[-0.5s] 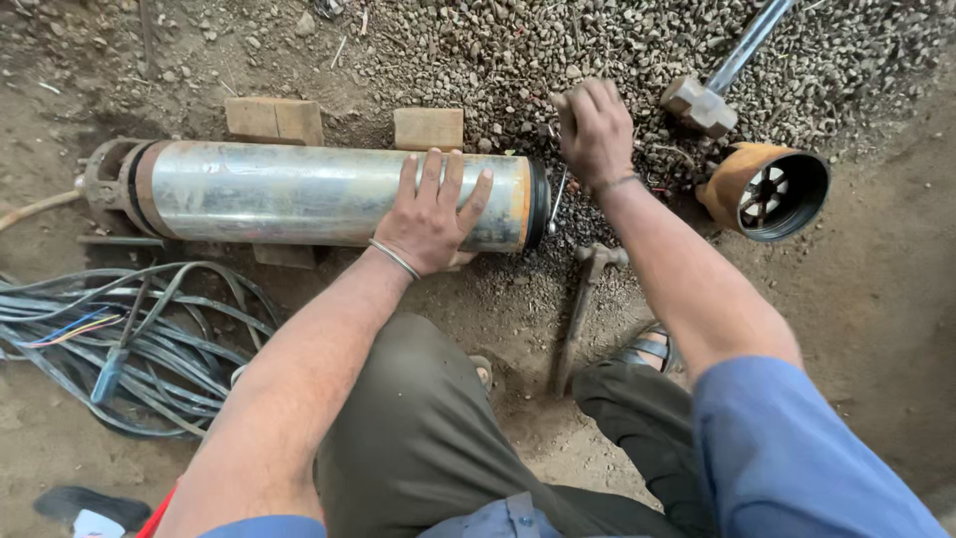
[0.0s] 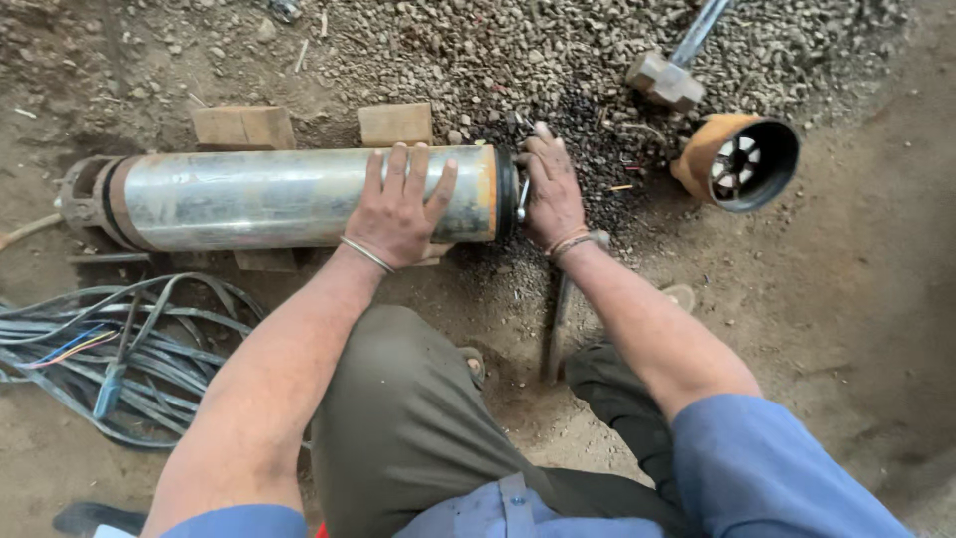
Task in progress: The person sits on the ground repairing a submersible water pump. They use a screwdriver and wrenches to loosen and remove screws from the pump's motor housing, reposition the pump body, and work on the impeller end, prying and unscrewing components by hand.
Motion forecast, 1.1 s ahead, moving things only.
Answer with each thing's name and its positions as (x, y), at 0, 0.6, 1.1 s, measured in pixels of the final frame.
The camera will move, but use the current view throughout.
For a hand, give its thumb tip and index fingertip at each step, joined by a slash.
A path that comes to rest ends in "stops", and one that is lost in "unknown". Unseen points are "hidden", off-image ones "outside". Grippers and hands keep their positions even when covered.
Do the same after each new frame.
small silver wrench: (524, 194) (524, 242) (537, 235)
right hand: (531, 169)/(510, 142) (523, 270)/(530, 240) (551, 254)/(556, 261)

